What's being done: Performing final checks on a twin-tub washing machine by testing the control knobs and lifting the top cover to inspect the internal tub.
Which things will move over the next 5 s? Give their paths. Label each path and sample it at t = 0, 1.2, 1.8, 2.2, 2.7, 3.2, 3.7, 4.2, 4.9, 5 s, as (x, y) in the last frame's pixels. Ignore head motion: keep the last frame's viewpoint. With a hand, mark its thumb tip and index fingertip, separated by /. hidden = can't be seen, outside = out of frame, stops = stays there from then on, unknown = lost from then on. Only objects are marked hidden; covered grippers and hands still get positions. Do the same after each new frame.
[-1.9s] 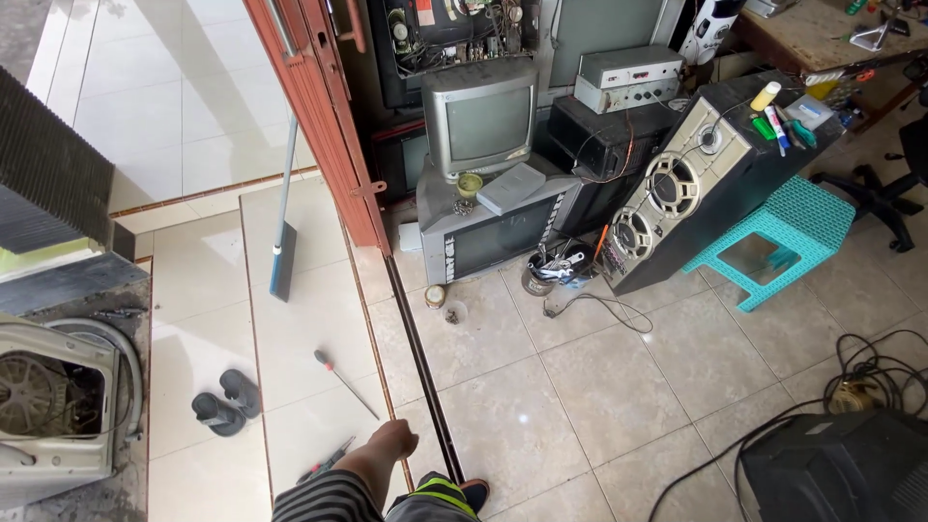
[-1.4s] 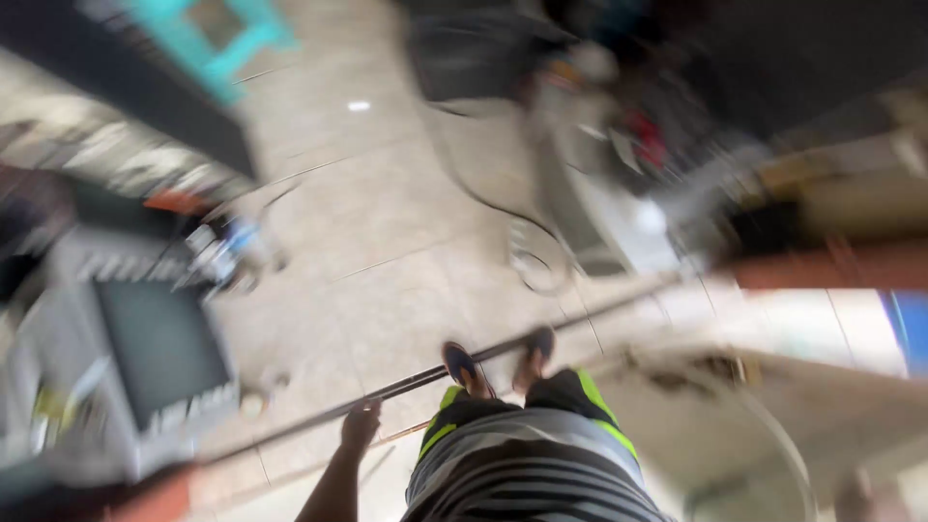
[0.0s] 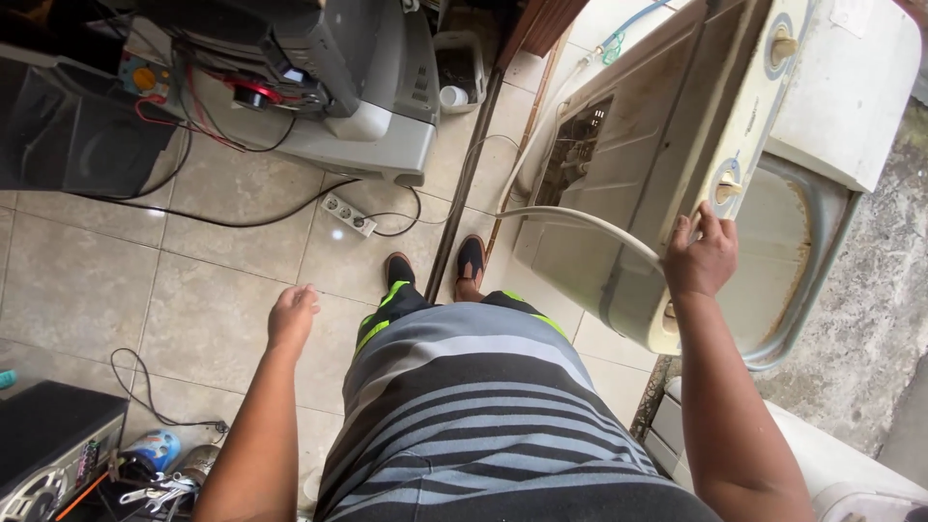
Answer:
twin-tub washing machine: (718, 167) (718, 167) (718, 167) (718, 167) (718, 167) (770, 199) (754, 233) (729, 291) (700, 352) (698, 354)
left hand: (313, 291)/(308, 291) (293, 301)/(290, 306) (361, 303)/(353, 304) (440, 323)/(422, 311) (699, 348)/(643, 298) (696, 335)/(653, 280) (674, 349)/(646, 295) (649, 407)/(619, 352) (599, 470)/(577, 416) (601, 470)/(577, 416)
right hand: (681, 220)/(700, 202) (629, 421)/(626, 420) (595, 448)/(586, 445) (612, 433)/(604, 429) (722, 359)/(683, 363) (682, 332)/(666, 341) (679, 346)/(664, 355) (671, 399)/(655, 405) (641, 461)/(633, 454) (642, 463)/(634, 454)

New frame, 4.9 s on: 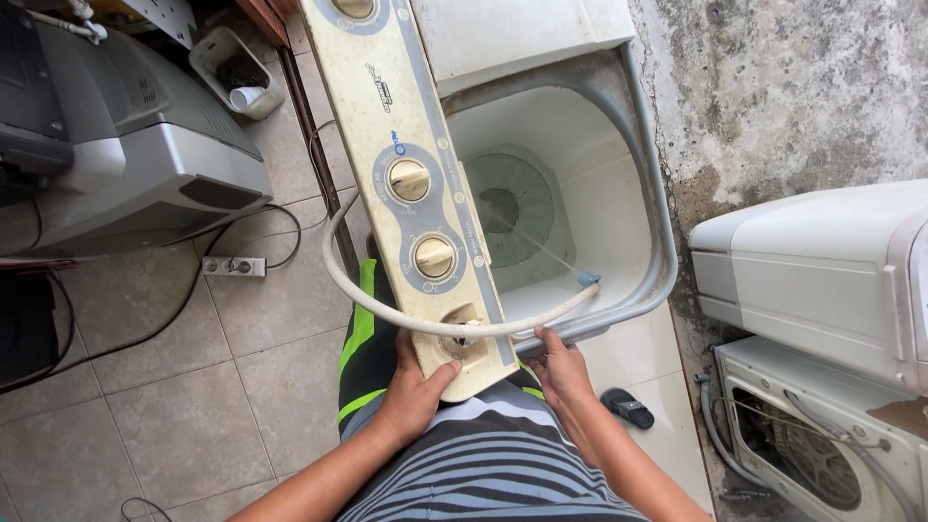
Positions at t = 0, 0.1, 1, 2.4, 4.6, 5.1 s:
twin-tub washing machine: (490, 167) (489, 171) (493, 137) (494, 182) (459, 232) (499, 235)
left hand: (452, 368)/(413, 322) (453, 367)/(413, 324) (461, 355)/(425, 332) (464, 395)/(419, 357) (447, 478)/(411, 403) (441, 505)/(389, 409)
right hand: (540, 331)/(541, 329) (540, 332)/(541, 329) (553, 330)/(551, 332) (559, 366)/(554, 368) unknown

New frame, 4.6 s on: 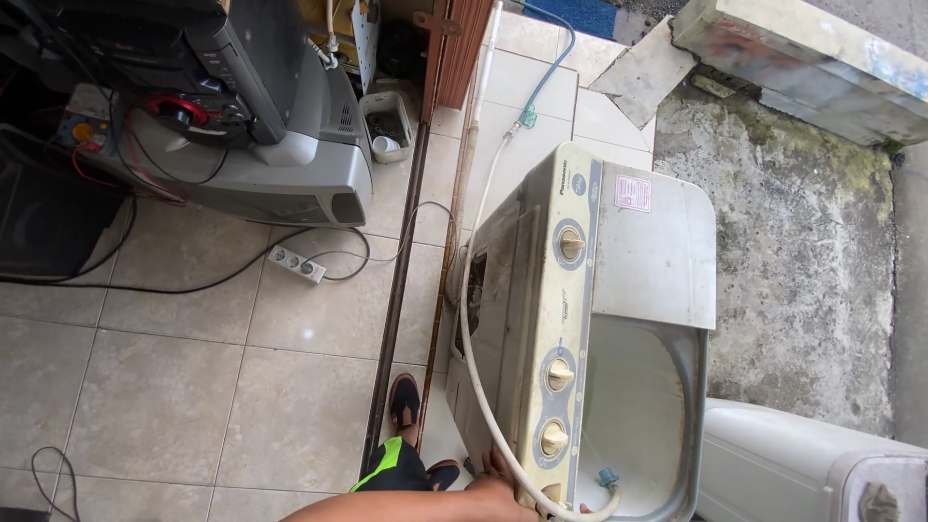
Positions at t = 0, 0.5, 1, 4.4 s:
twin-tub washing machine: (587, 334) (594, 349) (597, 355) (593, 358)
left hand: (547, 520)/(500, 451) outside/(495, 448) outside/(517, 486) outside/(501, 446)

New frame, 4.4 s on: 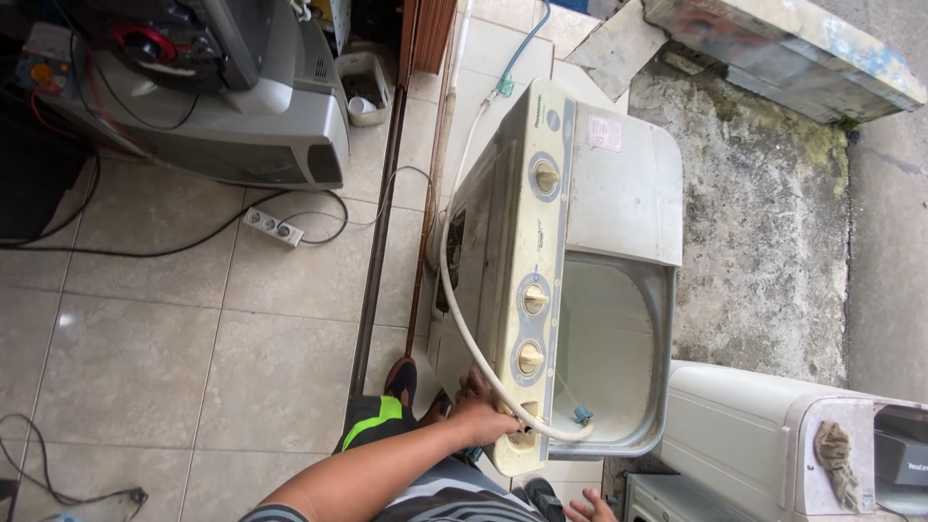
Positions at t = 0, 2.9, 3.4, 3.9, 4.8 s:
twin-tub washing machine: (563, 276) (531, 348) (517, 201) stops
left hand: (518, 432)/(477, 365) (493, 470)/(460, 407) outside (30, 476)/(47, 471) outside

